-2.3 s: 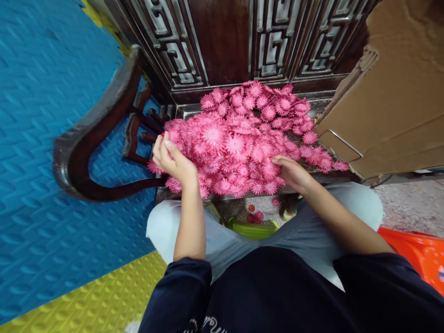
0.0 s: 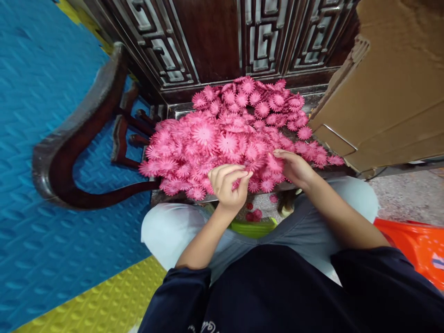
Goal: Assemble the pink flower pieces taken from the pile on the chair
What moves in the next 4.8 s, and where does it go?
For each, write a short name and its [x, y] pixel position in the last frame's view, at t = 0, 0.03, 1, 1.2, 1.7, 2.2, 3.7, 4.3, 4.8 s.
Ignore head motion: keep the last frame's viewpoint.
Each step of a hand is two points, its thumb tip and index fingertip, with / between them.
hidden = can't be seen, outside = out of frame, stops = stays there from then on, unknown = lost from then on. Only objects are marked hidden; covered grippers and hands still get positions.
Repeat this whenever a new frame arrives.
pink flower piece: [274, 162] [273, 162] [261, 168] [259, 167] [260, 170] [264, 170] [273, 151] [269, 156] [266, 167]
left hand: [249, 173]/[246, 175] [249, 173]/[247, 174] [259, 168]/[249, 166] [260, 167]/[247, 165] [266, 173]/[252, 166] [261, 170]/[253, 164] [252, 166]/[249, 163] [274, 178]/[269, 171] [261, 170]/[260, 167]
right hand: [274, 156]/[276, 154] [273, 157]/[275, 155] [261, 173]/[261, 173] [262, 169]/[262, 169] [259, 174]/[262, 172] [262, 173]/[265, 171] [272, 154]/[274, 158] [270, 153]/[269, 154] [267, 162]/[264, 164]

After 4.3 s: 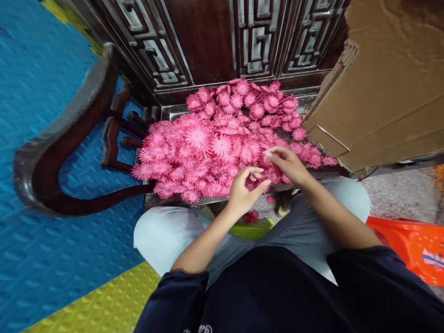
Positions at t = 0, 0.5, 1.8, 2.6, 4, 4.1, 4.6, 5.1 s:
pink flower piece: [264, 158] [260, 169] [256, 173] [260, 175] [268, 156] [263, 160] [261, 166] [263, 168]
left hand: [268, 180]/[264, 173] [256, 172]/[255, 169] [250, 171]/[249, 173] [253, 178]/[257, 178] [272, 171]/[272, 168] [270, 172]/[268, 169] [261, 171]/[257, 167] [266, 175]/[263, 170]
right hand: [265, 155]/[264, 155] [261, 164]/[258, 166] [259, 174]/[255, 165] [261, 167]/[259, 170] [271, 157]/[268, 149] [266, 164]/[263, 155] [265, 172]/[263, 161] [267, 173]/[264, 162]

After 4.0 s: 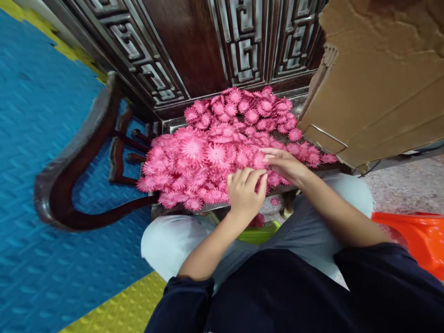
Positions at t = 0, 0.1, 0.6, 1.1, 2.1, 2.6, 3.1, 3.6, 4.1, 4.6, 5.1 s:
pink flower piece: [262, 160] [256, 165] [255, 171] [256, 173] [254, 174] [256, 171] [269, 148] [263, 150] [259, 166] [258, 167] [272, 148]
pink flower piece: hidden hidden hidden hidden [251, 177] [241, 174] [241, 162] [250, 162] [255, 166] [255, 167] [246, 160]
left hand: [265, 175]/[265, 172] [263, 177]/[261, 174] [254, 176]/[251, 172] [259, 180]/[256, 175] [253, 178]/[253, 180] [242, 174]/[237, 179] [244, 167]/[243, 167] [254, 166]/[253, 163] [260, 169]/[257, 166] [255, 169]/[254, 170] [245, 164]/[245, 165]
right hand: [263, 162]/[261, 154] [259, 169]/[257, 159] [258, 176]/[256, 165] [260, 177]/[257, 167] [257, 181]/[253, 169] [262, 168]/[264, 166] [276, 148]/[280, 149] [269, 152]/[271, 151] [260, 168]/[260, 166] [260, 167]/[260, 166] [277, 148]/[280, 148]

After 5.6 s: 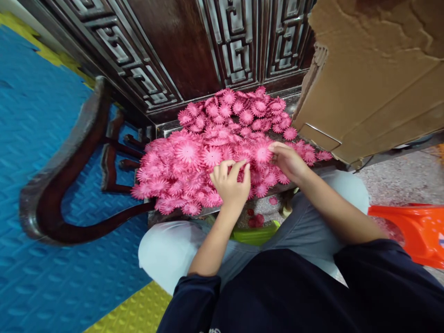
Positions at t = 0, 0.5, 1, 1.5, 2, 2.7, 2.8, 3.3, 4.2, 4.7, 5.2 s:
pink flower piece: [262, 154] [255, 165] [255, 165] [256, 163] [255, 165] [255, 164] [255, 164] [255, 165] [255, 167] stops
pink flower piece: [244, 159] [252, 166] [253, 166] [254, 165] [252, 166] [253, 165] [253, 166] [252, 166] stops
left hand: [248, 165]/[246, 161] [255, 168]/[250, 164] [255, 169]/[253, 165] [259, 170]/[253, 164] [255, 168]/[252, 166] [252, 168]/[254, 166] [252, 169]/[253, 166] [250, 168]/[251, 168] [250, 169]/[249, 164] [252, 170]/[254, 167] [250, 171]/[246, 161]
right hand: [269, 150]/[271, 151] [257, 167]/[258, 164] [257, 164]/[257, 165] [258, 162]/[259, 163] [257, 164]/[257, 165] [259, 164]/[259, 162] [260, 164]/[259, 162] [258, 166]/[258, 162] [257, 167]/[257, 163] [257, 168]/[256, 163] [255, 175]/[255, 167]

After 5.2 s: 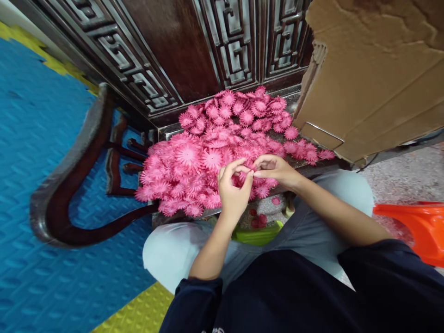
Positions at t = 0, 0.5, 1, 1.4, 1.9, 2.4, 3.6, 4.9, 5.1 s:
pink flower piece: [252, 170] [254, 167] [262, 151] [261, 152] [260, 159] [257, 162] [271, 140] [251, 165] [258, 161]
pink flower piece: [250, 170] [238, 170] [245, 163] [249, 164] [250, 168] [249, 166] [243, 163] [248, 168] hidden
left hand: [250, 172]/[246, 162] [235, 172]/[230, 169] [246, 168]/[249, 167] [248, 168]/[247, 162] [253, 169]/[250, 166] [251, 169]/[245, 162] [241, 172]/[242, 170] [250, 173]/[249, 166] [267, 179]/[262, 172]
right hand: [254, 177]/[254, 168] [258, 169]/[259, 162] [268, 153]/[270, 149] [268, 153]/[269, 150] [275, 159]/[268, 159] [259, 164]/[257, 159] [277, 139]/[274, 142] [251, 166]/[250, 160] [258, 154]/[258, 161]

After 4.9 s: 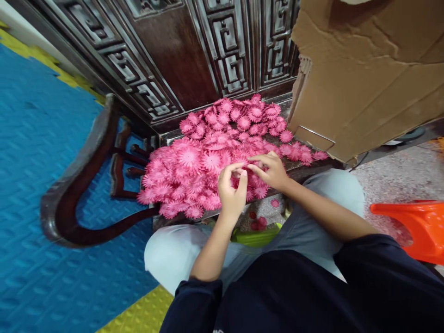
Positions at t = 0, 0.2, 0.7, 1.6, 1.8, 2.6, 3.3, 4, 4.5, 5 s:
pink flower piece: [247, 165] [253, 161] [254, 165] [250, 169] [250, 167] [252, 177] [255, 150] [252, 152] [251, 167] [251, 172]
left hand: [246, 171]/[245, 166] [262, 177]/[257, 171] [245, 170]/[241, 165] [245, 171]/[246, 167] [248, 171]/[248, 167] [248, 174]/[249, 177] [223, 162]/[223, 163] [236, 165]/[235, 162] [250, 169]/[248, 170] [250, 172]/[249, 175]
right hand: [247, 166]/[247, 161] [254, 155]/[253, 162] [256, 160]/[255, 164] [249, 172]/[252, 172] [250, 174]/[253, 173] [253, 180]/[255, 177] [261, 151]/[263, 154] [259, 154]/[261, 157] [252, 169]/[252, 170] [253, 175]/[254, 175]

